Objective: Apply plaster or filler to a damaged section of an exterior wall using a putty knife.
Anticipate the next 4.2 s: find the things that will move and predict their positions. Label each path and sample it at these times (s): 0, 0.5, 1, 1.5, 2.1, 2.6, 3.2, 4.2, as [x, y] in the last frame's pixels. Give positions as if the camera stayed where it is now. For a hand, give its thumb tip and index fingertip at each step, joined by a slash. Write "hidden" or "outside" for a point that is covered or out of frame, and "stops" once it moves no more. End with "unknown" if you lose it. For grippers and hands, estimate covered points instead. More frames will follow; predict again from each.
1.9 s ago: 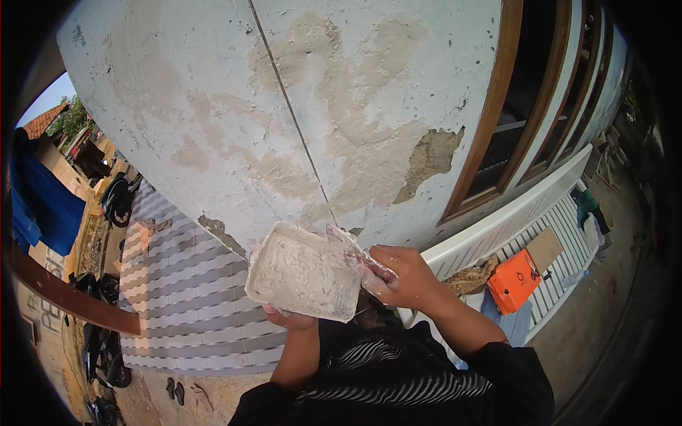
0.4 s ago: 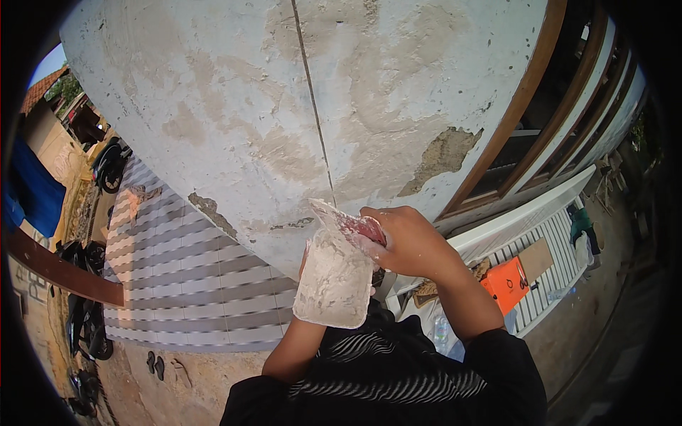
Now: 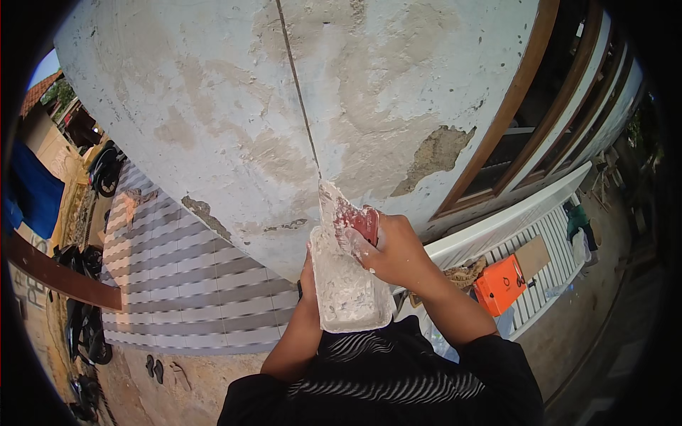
white plastic tub of plaster: [348, 282] [313, 254] [319, 266] [313, 263] [308, 271] [304, 274] [307, 282] [309, 289]
red putty knife: [346, 217] [344, 265] [328, 228] [332, 275] [327, 250] [342, 264] [355, 276] [350, 251]
left hand: [307, 242]/[344, 227] [270, 239]/[299, 216] [275, 245]/[298, 219] [270, 251]/[295, 226] [264, 256]/[294, 227] [254, 259]/[283, 225] [252, 272]/[284, 232] [250, 284]/[279, 241]
right hand: [352, 238]/[354, 228] [352, 272]/[349, 263] [329, 248]/[327, 233] [334, 286]/[332, 268] [330, 270]/[330, 250] [339, 282]/[335, 267] [354, 295]/[350, 277] [353, 275]/[355, 267]

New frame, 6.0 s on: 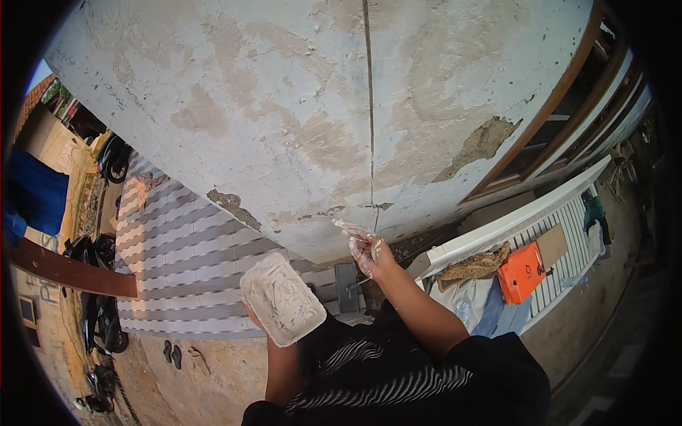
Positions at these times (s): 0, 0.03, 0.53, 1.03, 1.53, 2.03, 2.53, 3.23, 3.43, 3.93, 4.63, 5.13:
white plastic tub of plaster: [282, 299] [282, 301] [270, 308] [273, 295] [273, 288] [266, 283] [275, 276] [278, 274] [276, 276] [273, 281] [282, 276] [275, 278]
red putty knife: [358, 235] [357, 234] [363, 211] [346, 221] [350, 231] [355, 230] [357, 228] [391, 225] [396, 218] [411, 215] [394, 231] [367, 214]
left hand: [236, 297]/[260, 264] [238, 299]/[261, 268] [226, 310]/[245, 279] [225, 289]/[251, 259] [228, 278]/[257, 253] [223, 274]/[252, 248] [233, 263]/[261, 241] [236, 258]/[267, 236] [233, 259]/[263, 238] [231, 264]/[261, 242] [239, 260]/[273, 238] [232, 261]/[264, 239]
right hand: [364, 235]/[358, 233] [362, 232]/[356, 230] [375, 207]/[371, 208] [352, 219]/[348, 218] [356, 231]/[353, 230] [364, 228]/[360, 226] [363, 228]/[357, 227] [394, 225]/[392, 222] [398, 216]/[394, 212] [412, 216]/[408, 213] [398, 228]/[394, 224] [359, 223]/[358, 220]

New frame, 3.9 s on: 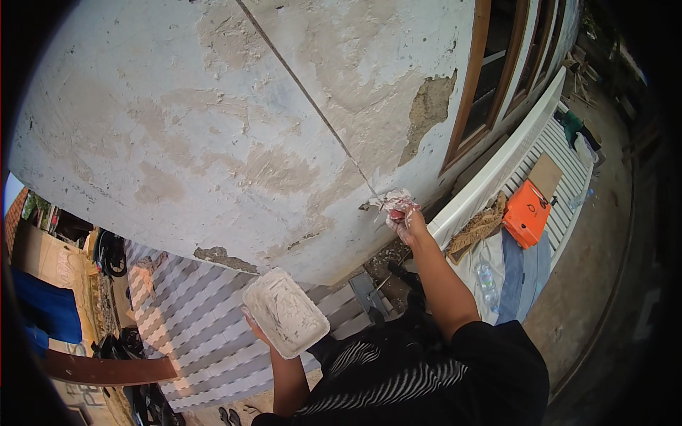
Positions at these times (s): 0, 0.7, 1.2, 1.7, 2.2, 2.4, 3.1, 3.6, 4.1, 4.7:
white plastic tub of plaster: [286, 312] [292, 305] [287, 309] [290, 310] [285, 312] [283, 316] [295, 299] [295, 300] [284, 298] [281, 295]
red putty knife: [396, 206] [386, 226] [355, 221] [367, 216] [382, 217] [377, 211] [342, 243] [302, 255] [282, 277] [289, 282]
left hand: [242, 309]/[262, 280] [247, 303]/[272, 273] [242, 306]/[265, 277] [246, 304]/[269, 277] [241, 311]/[264, 281] [241, 314]/[262, 285] [251, 300]/[268, 271] [247, 307]/[264, 273] [239, 318]/[243, 269] [252, 312]/[250, 269]
right hand: [398, 206]/[393, 204] [389, 222]/[384, 220] [350, 231]/[349, 229] [362, 229]/[364, 226] [382, 233]/[382, 230] [372, 227]/[373, 226] [352, 242]/[348, 233] [310, 263]/[310, 254] [291, 288]/[288, 285] [297, 286]/[289, 280]

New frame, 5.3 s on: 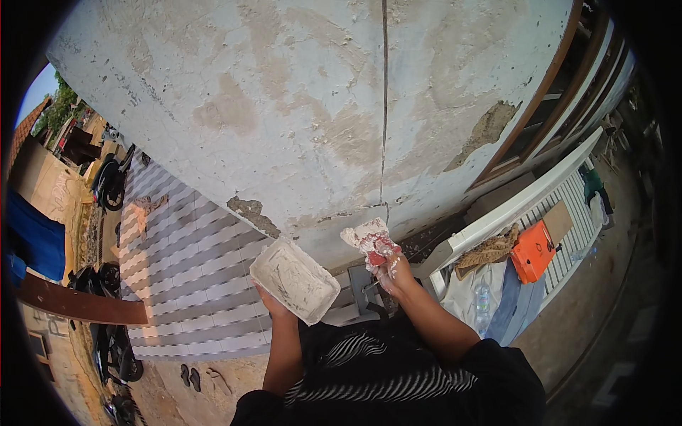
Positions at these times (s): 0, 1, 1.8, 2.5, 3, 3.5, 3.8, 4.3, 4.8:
red putty knife: [371, 241] [414, 202] [416, 201] [410, 205] [412, 209] [414, 216] [419, 202] [412, 210] [421, 208]
left hand: [250, 279]/[268, 252] [248, 284]/[266, 259] [251, 283]/[271, 259] [251, 281]/[270, 258] [251, 280]/[271, 258] [254, 276]/[274, 254] [252, 279]/[271, 257] [252, 278]/[274, 256] [259, 273]/[282, 252]
right hand: [380, 244]/[376, 241] [418, 197]/[415, 195] [423, 206]/[422, 201] [418, 201]/[414, 199] [420, 210]/[416, 206] [420, 214]/[415, 210] [425, 203]/[421, 198] [416, 212]/[412, 206] [426, 209]/[423, 206]

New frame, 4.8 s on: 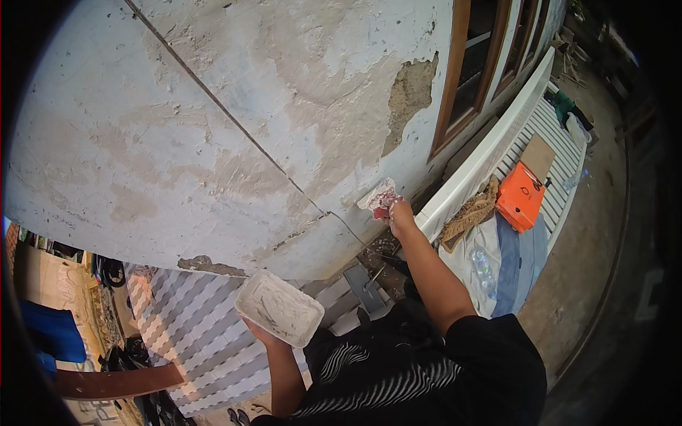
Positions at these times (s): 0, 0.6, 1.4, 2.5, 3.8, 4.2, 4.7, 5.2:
white plastic tub of plaster: [279, 308] [281, 306] [278, 311] [276, 315] [272, 318] [269, 314] [264, 309] [265, 305]
red putty knife: [380, 199] [368, 215] [373, 205] [366, 231] [266, 294] [271, 303] [275, 302] [279, 298]
left hand: [238, 311]/[253, 286] [238, 310]/[252, 285] [235, 316]/[248, 291] [235, 322]/[246, 296] [230, 338]/[237, 285] unknown
right hand: [386, 199]/[382, 196] [371, 220]/[366, 218] [365, 221]/[367, 214] [369, 242]/[367, 232] [275, 299]/[274, 291] [278, 308]/[275, 302] [283, 302]/[277, 301] [289, 291]/[282, 290]

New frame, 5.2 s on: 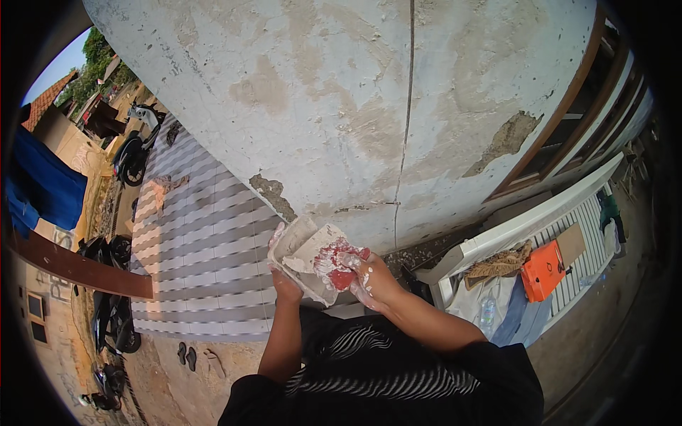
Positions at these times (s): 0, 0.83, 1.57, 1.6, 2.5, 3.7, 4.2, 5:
white plastic tub of plaster: [309, 259] [302, 252] [321, 262] [322, 263] hidden [296, 280] stops
red putty knife: [329, 258] [340, 271] [349, 273] [349, 274] [377, 235] [383, 210] [372, 232] [366, 216]
left hand: [265, 264]/[279, 227] [254, 241]/[278, 220] [275, 246]/[302, 228] [275, 247]/[303, 229] unknown
right hand: [344, 254]/[335, 251] [354, 278]/[349, 269] [355, 277]/[347, 272] [355, 276]/[347, 271] [384, 237]/[380, 232] [394, 216]/[387, 212] [380, 233]/[372, 230] [370, 214]/[362, 210]

